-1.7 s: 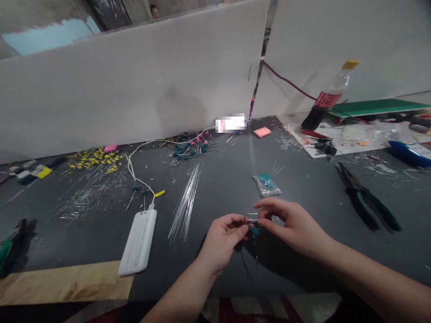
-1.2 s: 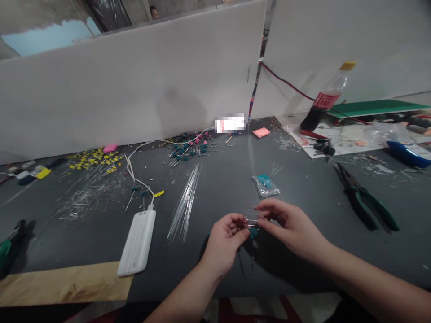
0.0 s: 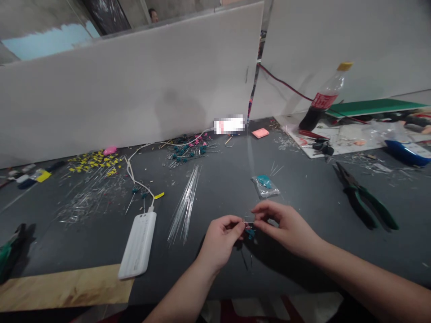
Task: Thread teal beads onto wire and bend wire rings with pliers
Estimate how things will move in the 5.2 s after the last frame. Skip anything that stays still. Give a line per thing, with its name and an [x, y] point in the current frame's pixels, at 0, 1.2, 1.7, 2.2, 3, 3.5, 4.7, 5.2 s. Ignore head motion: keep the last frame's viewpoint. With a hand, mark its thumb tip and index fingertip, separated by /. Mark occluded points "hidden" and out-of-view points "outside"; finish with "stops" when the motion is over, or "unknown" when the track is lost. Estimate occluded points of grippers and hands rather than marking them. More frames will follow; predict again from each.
wire ring wand with teal bead: [251, 233] [207, 217] [211, 222] [237, 234] [257, 256] [256, 257] [260, 261] [259, 261]
short straight wire pin: [251, 223] [298, 245] [306, 297] hidden [271, 295] [268, 289] hidden hidden
left hand: [249, 221]/[248, 225] [204, 206]/[200, 202] [208, 209]/[199, 194] [229, 226]/[227, 222] [248, 252]/[246, 251] [246, 253]/[244, 253] [246, 263]/[250, 262] [245, 263]/[249, 262]
right hand: [255, 224]/[251, 217] [308, 276]/[291, 252] [327, 309]/[296, 301] [298, 256]/[300, 260] [270, 245]/[277, 242] [270, 244]/[276, 242] [278, 244]/[284, 244] [277, 247]/[284, 247]

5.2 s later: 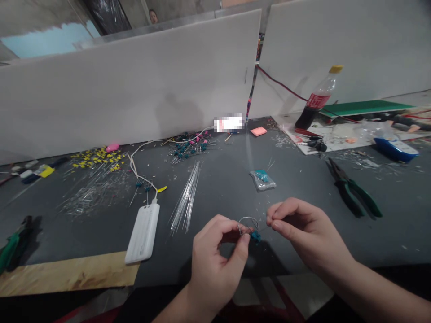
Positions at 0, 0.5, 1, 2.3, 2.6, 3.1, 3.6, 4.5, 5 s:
wire ring wand with teal bead: [255, 236] [255, 236] [255, 236] [232, 208] stops
short straight wire pin: [265, 226] [265, 226] [266, 226] [267, 198] [271, 196] stops
left hand: [243, 238]/[247, 236] [242, 239]/[248, 236] [243, 239]/[249, 236] [224, 197]/[224, 194] [214, 204]/[217, 200] [216, 222]/[221, 226] [248, 241]/[261, 239] [229, 215]/[232, 210] [222, 215]/[227, 214]
right hand: [271, 223]/[276, 222] [271, 226]/[277, 225] [271, 224]/[276, 224] [271, 198]/[274, 201] [275, 198]/[274, 201] [261, 218]/[257, 219] [253, 241]/[252, 245] [254, 227]/[253, 235] [242, 215]/[239, 216]

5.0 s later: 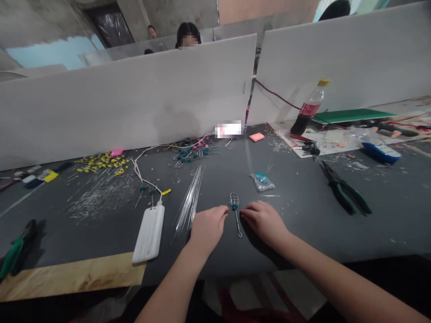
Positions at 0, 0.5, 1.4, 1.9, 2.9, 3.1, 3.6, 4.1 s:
left hand: [225, 214]/[230, 213] [222, 216]/[223, 214] [232, 234]/[238, 233] [226, 225]/[230, 227] [217, 213]/[218, 211] [217, 214]/[219, 212] stops
right hand: [244, 214]/[241, 216] [254, 234]/[246, 228] [244, 223]/[243, 225] [246, 233]/[240, 224] [252, 255]/[243, 231] [245, 241]/[240, 218] [249, 256]/[244, 228] [251, 259]/[246, 231]

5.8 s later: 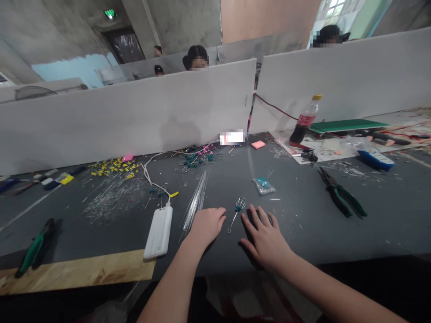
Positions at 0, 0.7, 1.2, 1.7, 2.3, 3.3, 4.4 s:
right hand: [243, 238]/[242, 215] [248, 239]/[247, 217] [259, 265]/[252, 237] [249, 237]/[246, 215] [254, 244]/[249, 221] [251, 249]/[246, 224] [244, 248]/[240, 223]

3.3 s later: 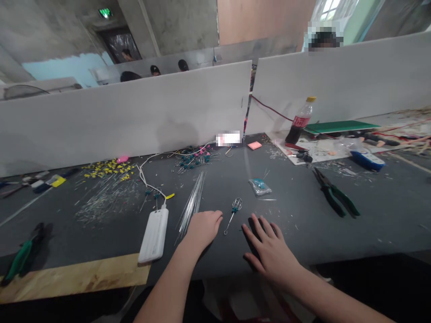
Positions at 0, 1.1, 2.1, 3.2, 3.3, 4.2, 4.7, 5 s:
left hand: [220, 217]/[221, 218] [219, 218]/[219, 218] [218, 217]/[221, 214] [218, 218]/[220, 217] [218, 218]/[221, 217] [219, 218]/[221, 217] [221, 219]/[224, 219] [225, 227]/[227, 228]
right hand: [247, 251]/[242, 226] [240, 250]/[236, 225] [261, 245]/[243, 229] [261, 246]/[242, 225] [258, 250]/[240, 233] [260, 253]/[240, 234] [261, 252]/[240, 231] [260, 231]/[248, 226]

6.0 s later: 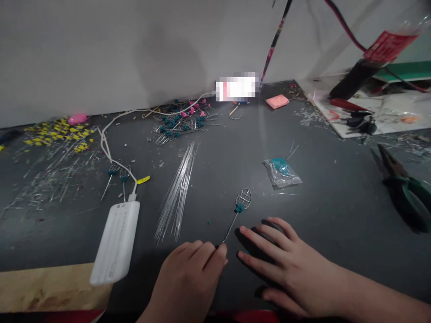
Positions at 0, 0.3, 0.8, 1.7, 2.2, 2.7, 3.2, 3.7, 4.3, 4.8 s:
small thin teal strip: hidden hidden hidden hidden [255, 254] [258, 254] [261, 254] [264, 252] [271, 253] [271, 228]
left hand: [222, 260]/[226, 250] [222, 258]/[227, 249] [224, 258]/[228, 249] [226, 255]/[231, 247] [229, 254]/[234, 247] [229, 253]/[234, 246] [230, 253]/[234, 246] [230, 252]/[233, 246] [231, 252]/[234, 247] [237, 229]/[233, 215]
right hand: [270, 296]/[241, 256] [274, 302]/[245, 260] [275, 303]/[248, 259] [278, 299]/[249, 260] [287, 302]/[257, 260] [283, 301]/[253, 258] [289, 302]/[258, 263] [294, 296]/[267, 259] [295, 288]/[275, 262] [294, 252]/[273, 236]

